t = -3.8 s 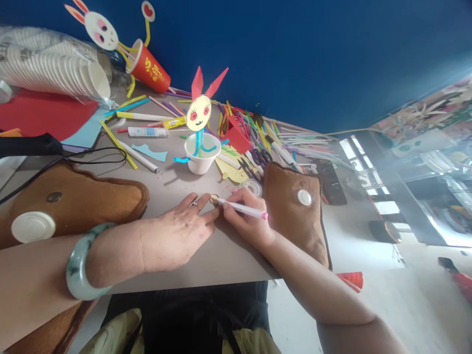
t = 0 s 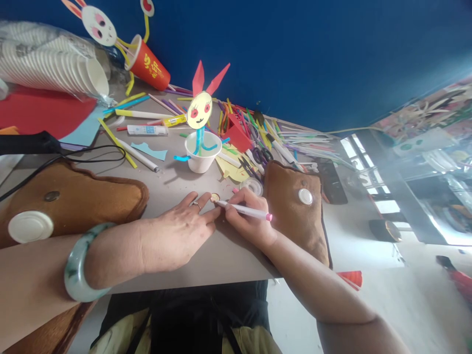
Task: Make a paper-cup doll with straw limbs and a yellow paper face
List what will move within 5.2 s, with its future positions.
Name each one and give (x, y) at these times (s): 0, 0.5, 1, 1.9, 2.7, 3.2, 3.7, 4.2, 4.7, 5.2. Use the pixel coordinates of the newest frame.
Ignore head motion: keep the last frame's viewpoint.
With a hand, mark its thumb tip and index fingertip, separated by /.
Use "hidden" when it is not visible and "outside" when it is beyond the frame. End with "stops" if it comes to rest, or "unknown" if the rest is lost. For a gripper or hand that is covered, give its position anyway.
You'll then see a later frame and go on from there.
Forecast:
white marker with pink end: (246, 209) (252, 208) (248, 206) (250, 209) (247, 208) (244, 207) (247, 208) (247, 207) (247, 209) (275, 202)
left hand: (197, 235)/(216, 223) (195, 232)/(208, 228) (194, 233)/(204, 230) (195, 232)/(211, 226) (197, 235)/(210, 226) (196, 235)/(209, 226) (197, 234)/(208, 227) (196, 234)/(208, 227) (196, 234)/(211, 225) (207, 227)/(204, 234)
right hand: (230, 204)/(233, 209) (235, 202)/(238, 208) (232, 200)/(234, 205) (233, 203)/(236, 209) (230, 202)/(233, 207) (227, 202)/(232, 207) (230, 201)/(233, 207) (231, 200)/(234, 206) (229, 203)/(232, 208) (252, 187)/(254, 185)

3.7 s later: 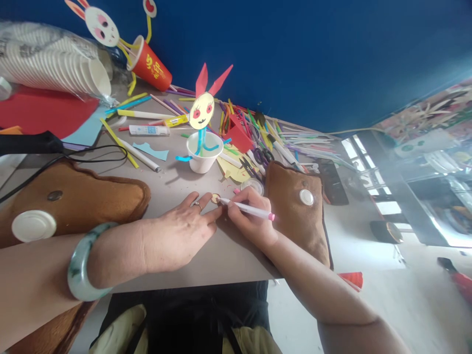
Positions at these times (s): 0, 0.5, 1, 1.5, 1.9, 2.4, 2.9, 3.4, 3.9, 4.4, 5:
white marker with pink end: (249, 208) (248, 208) (248, 210) (277, 203) (249, 189) (234, 197) (234, 197) (235, 187) (245, 187) (243, 174) (253, 182)
pink marker cap: (238, 192) (238, 192) (238, 192) (238, 192) (238, 192) (238, 192) (238, 192) (238, 193) (238, 193) (238, 193) (243, 201)
left hand: (198, 234)/(209, 227) (197, 234)/(209, 228) (197, 235)/(212, 225) (208, 228)/(205, 234) (216, 201)/(209, 207) (221, 182)/(210, 186) (212, 152)/(199, 161) (229, 182)/(210, 189) (243, 209)/(226, 215) (231, 186)/(212, 193) (236, 191)/(211, 199)
right hand: (231, 202)/(234, 208) (232, 201)/(235, 207) (230, 203)/(234, 208) (254, 188)/(255, 186) (237, 186)/(235, 168) (249, 189)/(239, 165) (258, 156)/(251, 153) (227, 195)/(232, 191) (220, 198)/(230, 207) (243, 196)/(239, 192) (250, 203)/(245, 203)

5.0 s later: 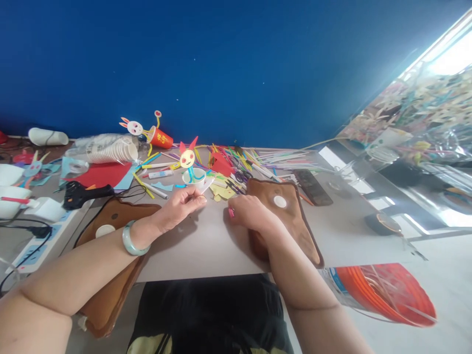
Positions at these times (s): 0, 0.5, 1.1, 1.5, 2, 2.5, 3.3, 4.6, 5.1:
white marker with pink end: (204, 189) (209, 190) (209, 192) (210, 191) (210, 192) (218, 189) (228, 180) stops
pink marker cap: (231, 212) (229, 180) (232, 178) (225, 180) (224, 182) (233, 181) (231, 176) hidden hidden
left hand: (209, 199)/(198, 207) (209, 202)/(198, 209) (210, 203)/(200, 211) (210, 203)/(201, 211) (208, 208)/(202, 213) (202, 194)/(198, 199) (191, 179)/(189, 185) (200, 199)/(199, 203) (201, 200)/(198, 205)
right hand: (235, 213)/(233, 214) (225, 186)/(235, 178) (232, 175)/(236, 173) (226, 176)/(228, 178) (218, 183)/(220, 188) (231, 175)/(235, 183) (225, 195)/(222, 194) (218, 198)/(217, 200) (222, 183)/(228, 177)

